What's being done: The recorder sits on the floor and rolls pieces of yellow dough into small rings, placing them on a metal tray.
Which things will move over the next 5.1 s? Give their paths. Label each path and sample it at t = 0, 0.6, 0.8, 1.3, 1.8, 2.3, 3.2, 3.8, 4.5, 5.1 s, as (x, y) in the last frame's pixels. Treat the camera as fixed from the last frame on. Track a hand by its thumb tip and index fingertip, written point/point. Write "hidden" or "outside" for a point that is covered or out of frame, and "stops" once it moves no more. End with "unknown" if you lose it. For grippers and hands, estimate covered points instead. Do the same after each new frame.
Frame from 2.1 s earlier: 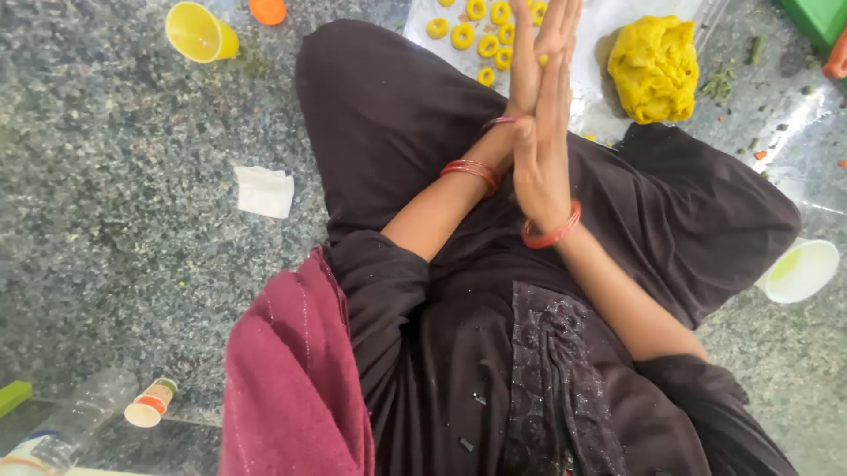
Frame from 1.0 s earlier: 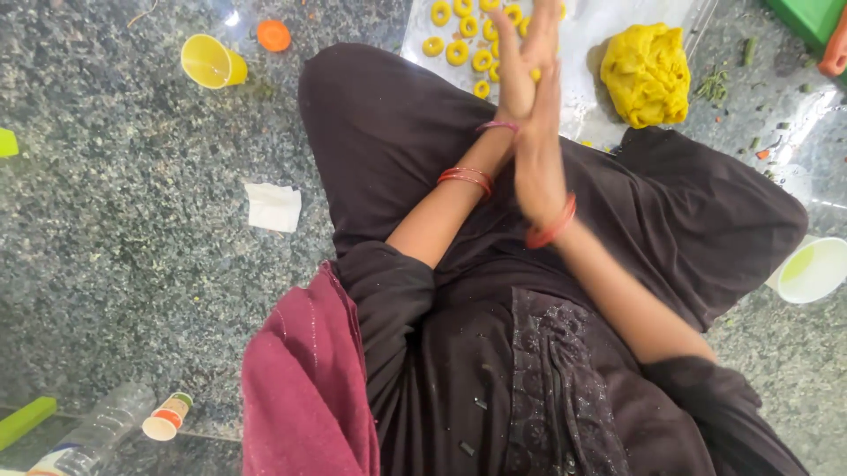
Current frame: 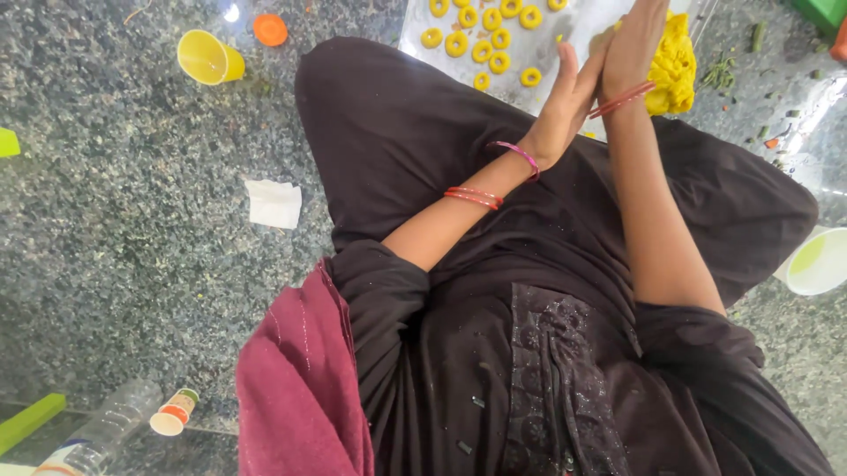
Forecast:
small yellow dough piece: (617, 25) (580, 51) (567, 60) (564, 62) (561, 64) (558, 66) (584, 61) (654, 39) (617, 50) (603, 57)
left hand: (564, 49)/(624, 32) (563, 45)/(620, 24) (537, 27)/outside (599, 38)/(642, 25) (586, 40)/(629, 28) (532, 6)/outside (556, 22)/(614, 3) (628, 69)/(641, 36) (611, 42)/(611, 24) (600, 28)/(605, 19)
right hand: (620, 10)/outside (612, 12)/outside (570, 74)/(576, 44) (639, 12)/outside (618, 19)/outside (554, 99)/(576, 51) (585, 73)/(608, 35) (676, 11)/outside (619, 69)/(622, 58) (635, 73)/(632, 58)

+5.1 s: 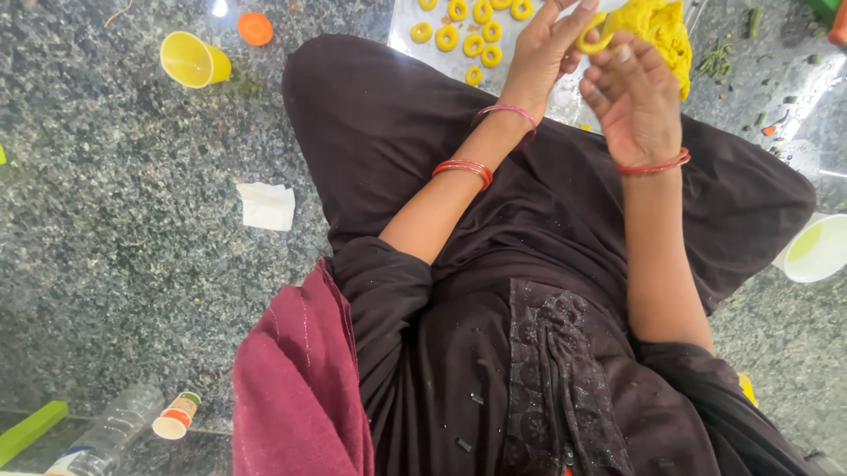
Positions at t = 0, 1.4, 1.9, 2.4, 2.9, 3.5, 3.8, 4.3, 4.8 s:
small yellow dough piece: (594, 36) (618, 61) (611, 75) (612, 66) (613, 69) (625, 55) (624, 48) (622, 44) (621, 34)
left hand: (590, 5)/outside (621, 51)/(623, 11) (612, 73)/(617, 21) (611, 57)/(617, 40) (610, 74)/(613, 48) (606, 38)/(616, 32) (611, 44)/(617, 23) (612, 45)/(615, 22) (604, 32)/(609, 15)
right hand: (627, 51)/(624, 35) (646, 57)/(671, 19) (625, 71)/(619, 51) (632, 66)/(631, 54) (614, 79)/(630, 67) (632, 51)/(634, 47) (641, 45)/(638, 34) (641, 47)/(634, 34) (647, 56)/(649, 27)

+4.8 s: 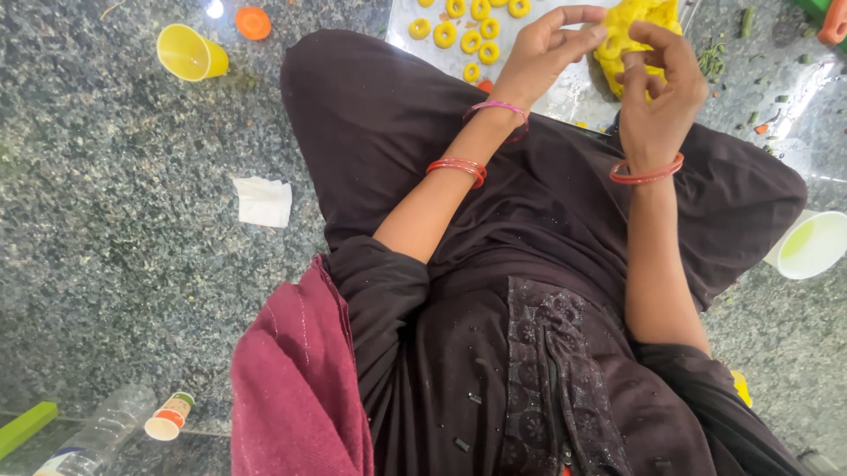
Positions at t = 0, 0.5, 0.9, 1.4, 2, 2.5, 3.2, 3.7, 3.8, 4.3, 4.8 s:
small yellow dough piece: (614, 38) (623, 35) (620, 29) (612, 24) (618, 24) (620, 24) (612, 23) (622, 25) (625, 23) (628, 35) (627, 26)
left hand: (597, 36)/(602, 19) (606, 47)/(616, 16) (601, 40)/(607, 23) (597, 33)/(593, 4) (599, 34)/(603, 22) (602, 36)/(611, 15) (596, 35)/(605, 19) (605, 33)/(614, 22) (608, 37)/(617, 20) (612, 51)/(619, 26) (602, 57)/(621, 27)
right hand: (639, 59)/(642, 32) (623, 49)/(633, 45) (621, 50)/(627, 34) (633, 39)/(650, 19) (622, 36)/(642, 27) (618, 40)/(631, 28) (608, 37)/(617, 44) (626, 39)/(636, 29) (627, 38)/(635, 31) (621, 49)/(632, 39) (620, 39)/(629, 29)

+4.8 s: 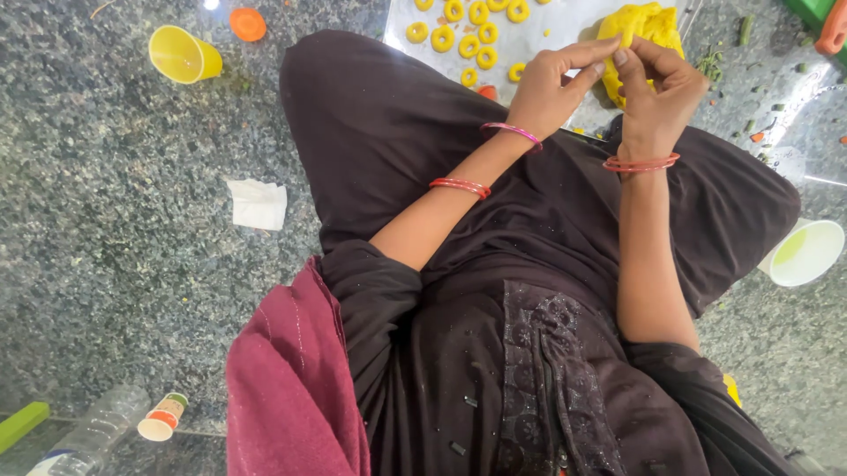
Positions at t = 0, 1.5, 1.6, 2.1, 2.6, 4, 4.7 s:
left hand: (601, 67)/(620, 38) (587, 76)/(601, 77) (578, 63)/(593, 62) (561, 62)/(577, 61) (575, 47)/(587, 49) (561, 43)/(606, 42) (564, 61)/(594, 26)
right hand: (619, 50)/(628, 40) (637, 82)/(642, 67) (632, 81)/(649, 53) (638, 67)/(651, 63) (620, 90)/(613, 65) (597, 32)/outside (558, 67)/(585, 37)

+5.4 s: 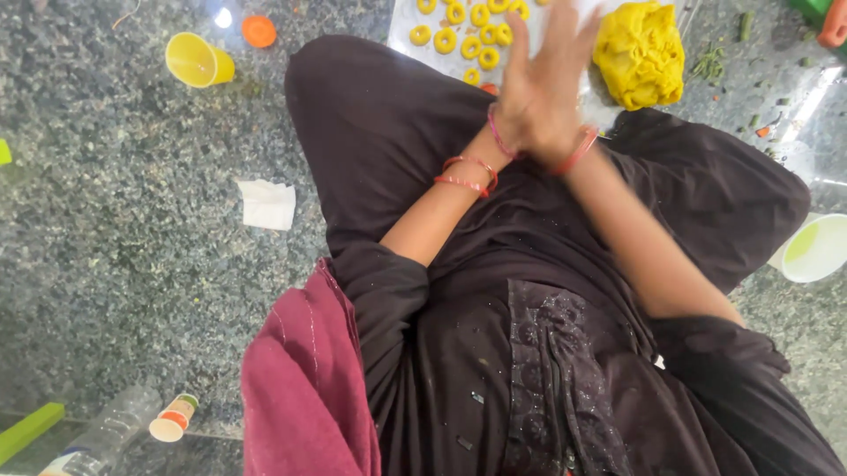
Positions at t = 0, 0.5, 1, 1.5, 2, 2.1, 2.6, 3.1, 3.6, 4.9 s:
left hand: (530, 52)/(567, 40) (542, 98)/(551, 74) (530, 50)/(581, 53) (527, 35)/(589, 48) (514, 57)/(581, 52) (534, 78)/(559, 59) (558, 46)/(594, 27) (525, 31)/(607, 30) (531, 28)/(568, 14) (533, 31)/(593, 34)
right hand: (516, 43)/(519, 9) (496, 84)/(514, 21) (565, 41)/(575, 13) (546, 54)/(568, 13) (523, 79)/(540, 21) (525, 65)/(537, 13) (527, 56)/(537, 14) unknown

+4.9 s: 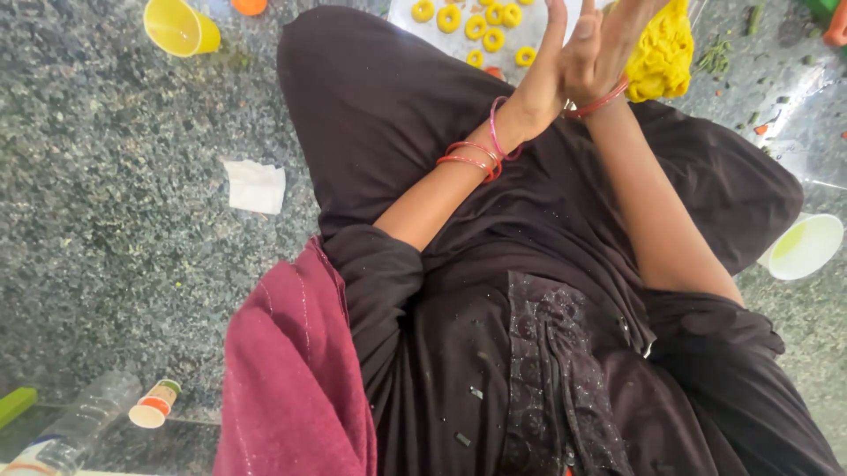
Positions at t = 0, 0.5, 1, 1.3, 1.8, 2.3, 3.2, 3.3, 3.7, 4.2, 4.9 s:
small yellow dough piece: hidden hidden (572, 33) (572, 35) (572, 38) (572, 41) (574, 62) (575, 61) (579, 59) (582, 56) (563, 37)
left hand: (552, 11)/(611, 20) (547, 12)/(602, 14) outside (559, 32)/(580, 17) (519, 6)/outside (515, 3)/(590, 1) outside (521, 4)/(589, 2) outside outside outside
right hand: (571, 40)/outside (636, 6)/outside unknown

